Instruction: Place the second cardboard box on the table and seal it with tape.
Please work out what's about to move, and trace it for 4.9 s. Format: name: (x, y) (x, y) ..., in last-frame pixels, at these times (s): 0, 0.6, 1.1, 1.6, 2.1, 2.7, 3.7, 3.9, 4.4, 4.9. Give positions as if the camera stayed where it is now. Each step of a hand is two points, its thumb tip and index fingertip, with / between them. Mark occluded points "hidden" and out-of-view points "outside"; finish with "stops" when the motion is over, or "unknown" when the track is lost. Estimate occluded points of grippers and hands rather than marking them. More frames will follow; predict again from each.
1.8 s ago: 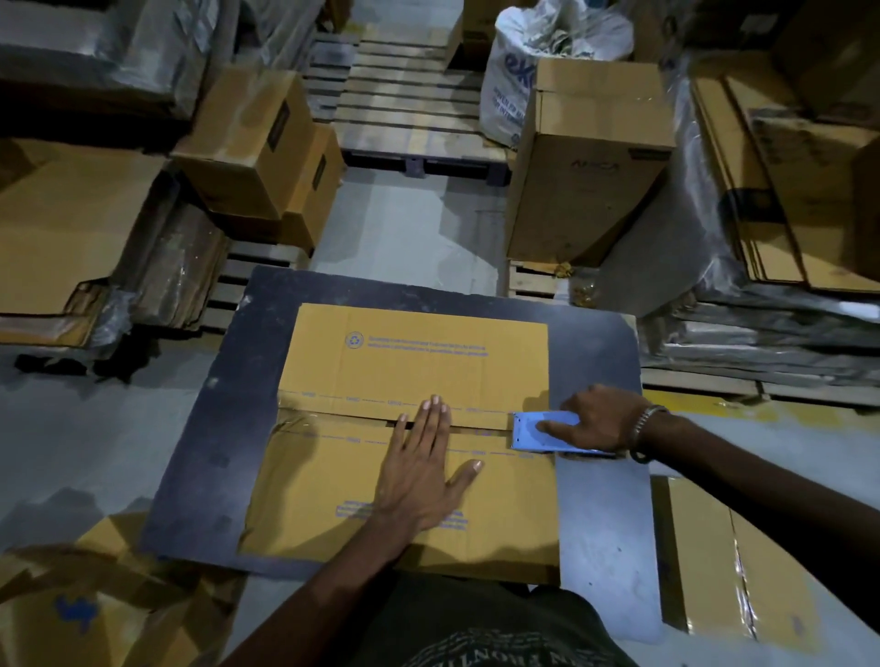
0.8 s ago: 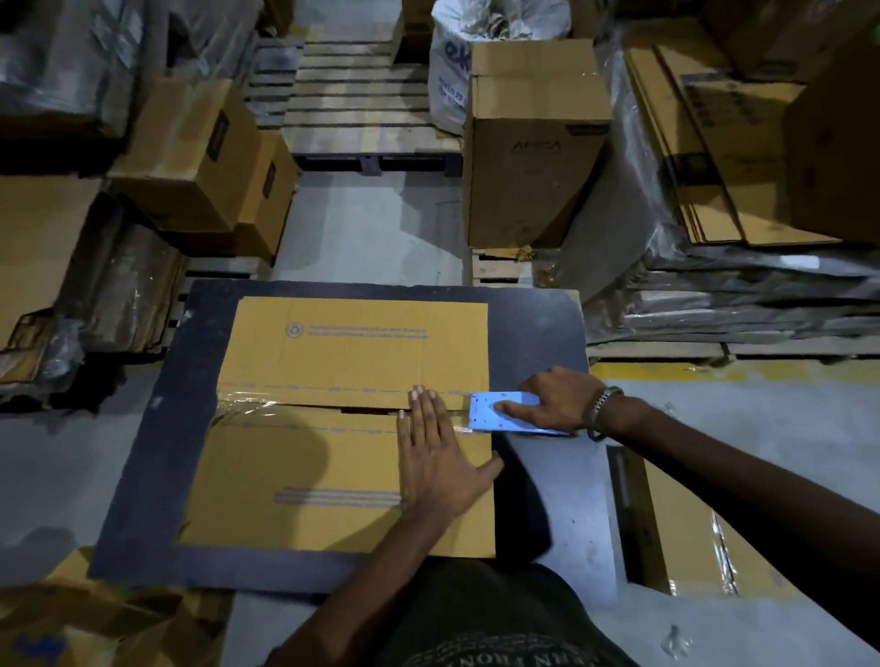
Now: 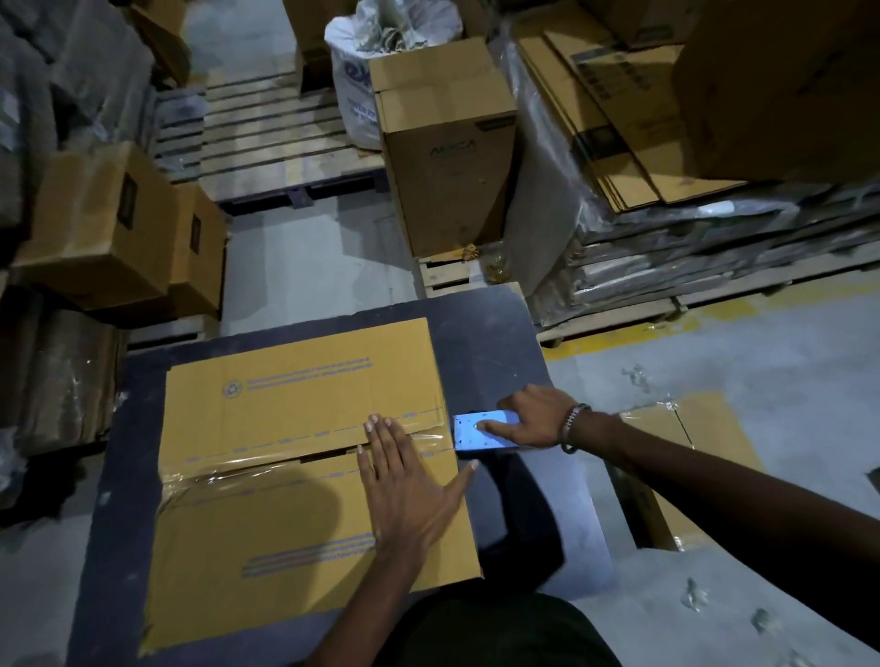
yellow cardboard box with recycling logo: (309, 465) (316, 461) (316, 462) (314, 463) (312, 464) (299, 466) (258, 487) (272, 497) (269, 529) (294, 512)
blue tape dispenser: (491, 430) (505, 452) (533, 423) (534, 442) stops
left hand: (470, 461)/(386, 422) (452, 436)/(386, 415) (457, 441)/(393, 413) (425, 479)/(393, 441) (437, 496)/(438, 450) (347, 487)/(326, 444) (155, 472)/(178, 479) (164, 484)/(155, 474) (382, 438)/(380, 404) (439, 442)/(431, 409)
right hand: (482, 423)/(519, 427) (488, 431)/(514, 454) (525, 436)/(541, 438) (445, 429)/(464, 398) (437, 410)/(444, 406) (407, 432)/(443, 402) (396, 417)/(438, 443) (430, 427)/(439, 451) (418, 437)/(424, 440) (511, 466)/(534, 456)

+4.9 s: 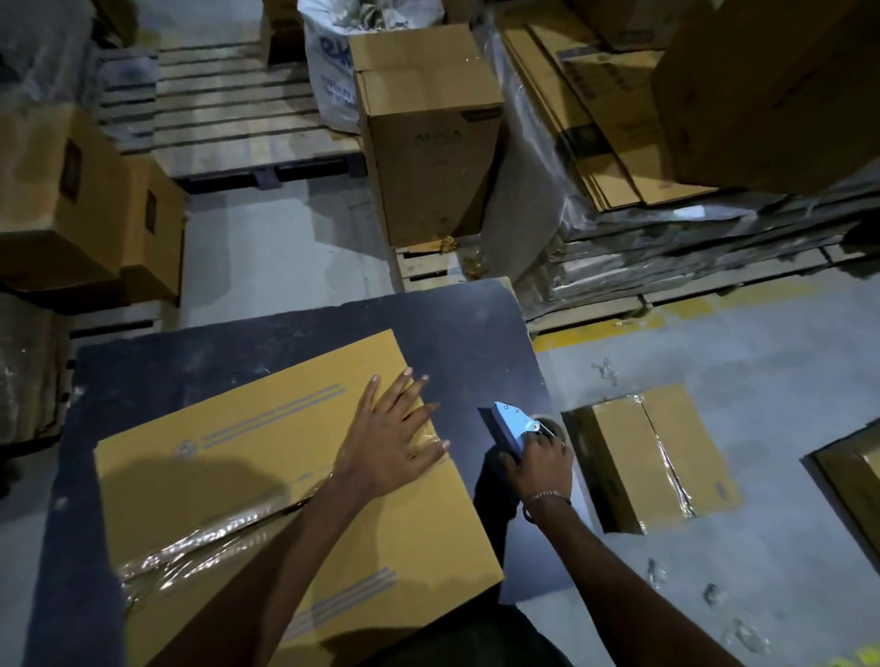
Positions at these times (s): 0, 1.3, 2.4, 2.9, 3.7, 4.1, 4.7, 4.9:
yellow cardboard box with recycling logo: (296, 516) (274, 486) (300, 497) (283, 499) (288, 521) (287, 528) (287, 533) (285, 547)
blue tape dispenser: (525, 430) (430, 420) (406, 365) (411, 369) (438, 437) (459, 488) (483, 540) (482, 541)
left hand: (443, 439)/(432, 405) (405, 390)/(411, 381) (378, 327)/(352, 331) (389, 321)/(376, 334) (411, 363)/(390, 328) (413, 369)/(391, 329) (447, 416)/(432, 364) (463, 448)/(445, 393)
right hand: (506, 460)/(528, 450) (425, 423)/(434, 431) (404, 353)/(408, 367) (407, 343)/(425, 373) (440, 419)/(462, 431) (464, 471)/(483, 487) (491, 522)/(517, 534) (490, 528)/(516, 535)

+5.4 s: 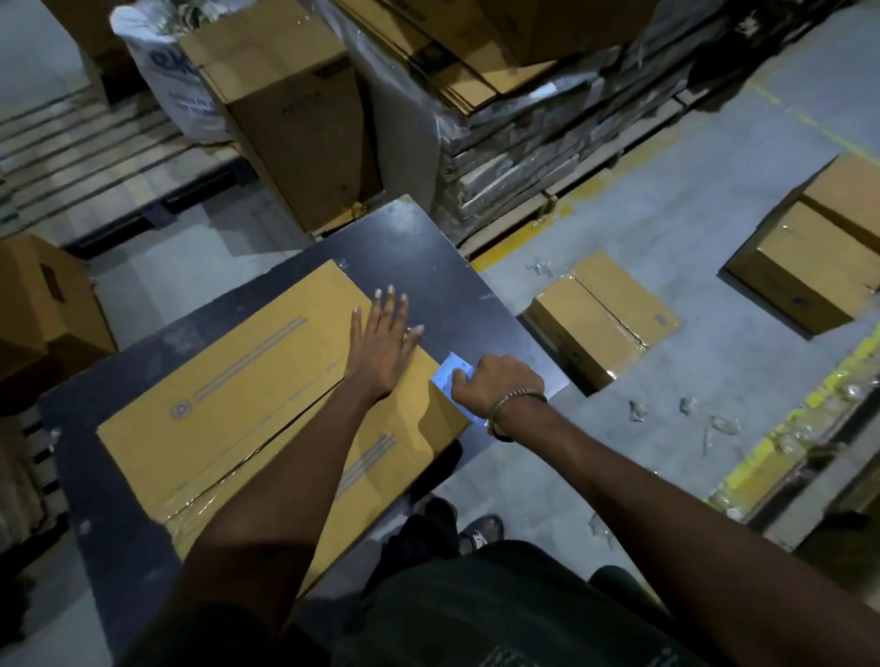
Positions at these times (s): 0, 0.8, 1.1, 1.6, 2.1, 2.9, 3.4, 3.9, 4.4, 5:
yellow cardboard box with recycling logo: (289, 424) (288, 428) (287, 432) (292, 430) (293, 433) (296, 424) (304, 424) (300, 438) (297, 435) (288, 431)
blue tape dispenser: (461, 385) (510, 432) (516, 443) (506, 438) (503, 453) (511, 370) stops
left hand: (414, 329)/(398, 295) (414, 329)/(398, 296) (414, 329)/(399, 297) (415, 328)/(400, 296) (414, 327)/(399, 296) (426, 377)/(405, 332) (440, 395)/(423, 358) (442, 392)/(421, 356) (436, 392)/(420, 356) (393, 380)/(371, 350)
right hand: (459, 366)/(484, 367) (517, 414)/(539, 430) (527, 427)/(550, 440) (517, 428)/(537, 445) (513, 435)/(527, 461) (505, 378)/(516, 377) (459, 393)/(482, 407) (460, 412)/(492, 398) (457, 376)/(477, 361) (428, 373)/(437, 362)

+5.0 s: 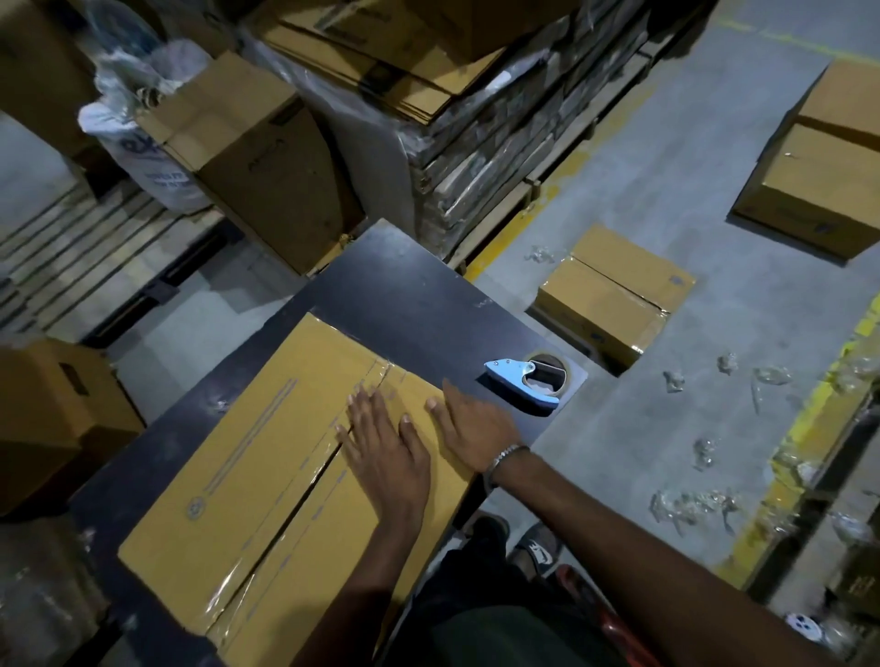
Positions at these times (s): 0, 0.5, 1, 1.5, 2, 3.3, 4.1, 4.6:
yellow cardboard box with recycling logo: (300, 495) (295, 505) (313, 489) (315, 487) (325, 484) (298, 423) (299, 405) (296, 402)
blue tape dispenser: (528, 381) (528, 381) (528, 381) (528, 381) (528, 381) (528, 381) (523, 374) (518, 363)
left hand: (399, 417)/(370, 391) (349, 396)/(319, 380) (349, 391)/(320, 372) (344, 391)/(319, 373) (349, 387)/(320, 370) (310, 326)/(287, 317) (382, 433)/(347, 416) (381, 430)/(352, 411)
right hand: (433, 403)/(442, 387) (382, 373)/(393, 384) (345, 336)/(372, 345) (290, 320)/(314, 297) (287, 327)/(299, 297) (364, 357)/(376, 316) (513, 419)/(535, 389) (519, 388)/(525, 373)

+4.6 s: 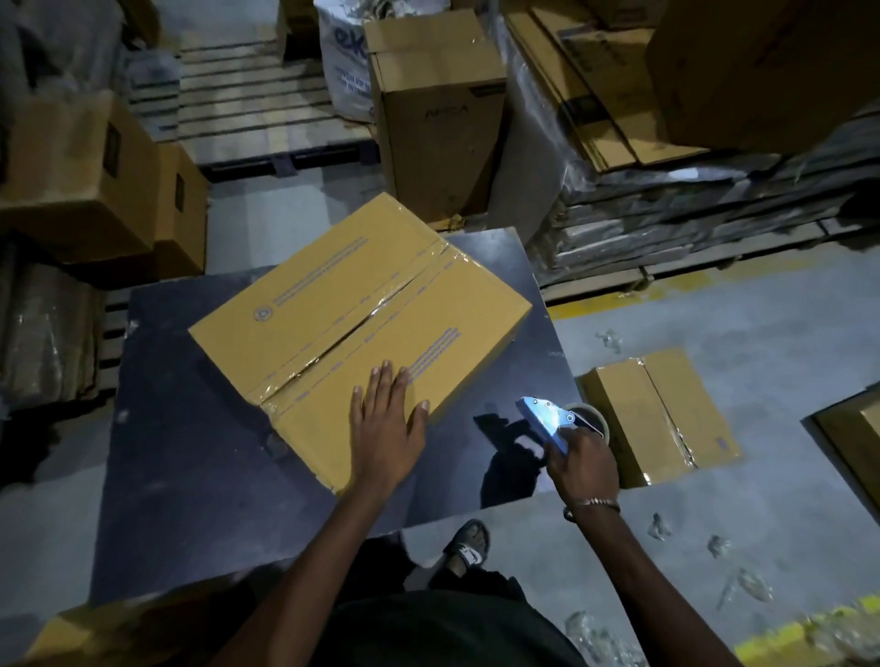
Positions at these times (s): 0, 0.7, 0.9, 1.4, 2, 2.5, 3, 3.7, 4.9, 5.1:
yellow cardboard box with recycling logo: (357, 333) (356, 332) (356, 332) (362, 334) (377, 335) (374, 334) (373, 333) (385, 329) (375, 330) (372, 332)
blue tape dispenser: (561, 425) (313, 358) (262, 353) (183, 350) (190, 345) (197, 347) (214, 372) (238, 397) (279, 437) (292, 455)
left hand: (419, 403)/(403, 372) (269, 330)/(286, 331) (241, 332)/(247, 330) (179, 332)/(177, 323) (201, 327)/(199, 336) (206, 322)/(204, 323) (206, 309)/(201, 329) (238, 286)/(239, 310) (293, 357)/(290, 315) (295, 360)/(289, 315)
right hand: (549, 446)/(562, 437) (314, 381)/(337, 370) (254, 361)/(282, 359) (176, 345)/(199, 363) (190, 336)/(207, 358) (191, 332)/(218, 345) (206, 359)/(240, 380) (243, 388)/(265, 409) (286, 422)/(306, 442) (300, 441)/(321, 457)

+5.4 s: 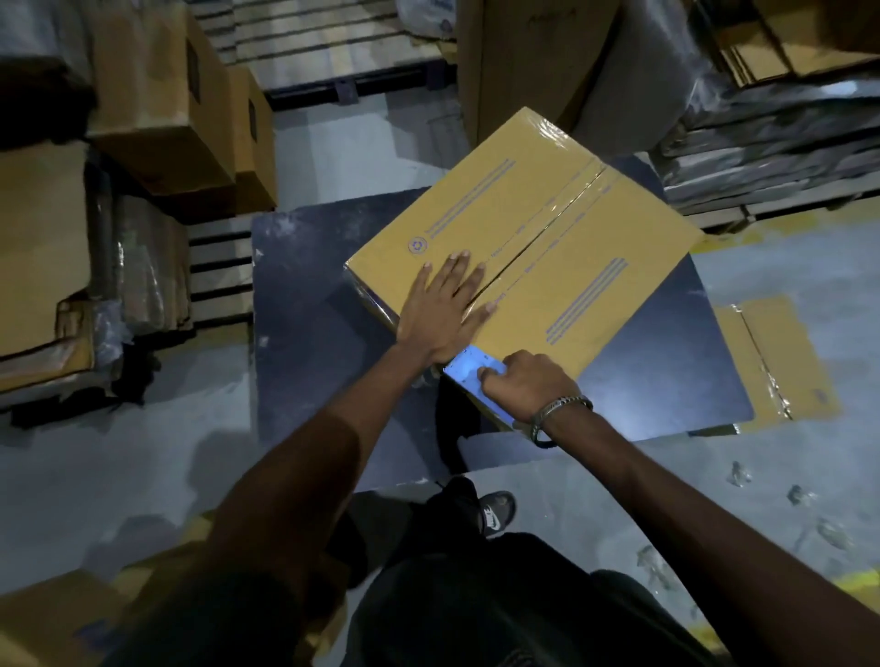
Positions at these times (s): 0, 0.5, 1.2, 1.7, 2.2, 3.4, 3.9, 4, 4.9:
yellow cardboard box with recycling logo: (520, 259) (522, 261) (531, 262) (530, 266) (527, 269) (529, 264) (528, 269) (529, 269) (540, 269)
blue tape dispenser: (481, 382) (520, 415) (561, 447) (599, 474) (620, 497) (593, 480) (679, 415) (691, 404) (705, 404)
left hand: (490, 304)/(477, 263) (494, 300)/(478, 261) (542, 330)/(505, 285) (546, 341)/(514, 289) (549, 341)/(515, 290) (548, 341)/(515, 291) (549, 340)/(516, 290) (549, 340)/(515, 290) (516, 407)/(513, 356)
right hand: (483, 368)/(507, 387) (515, 397)/(540, 417) (552, 432)/(567, 447) (589, 458)/(616, 486) (609, 483)/(634, 513) (580, 455)/(587, 468) (668, 419)/(679, 437) (674, 407)/(689, 418) (539, 449)/(549, 374)

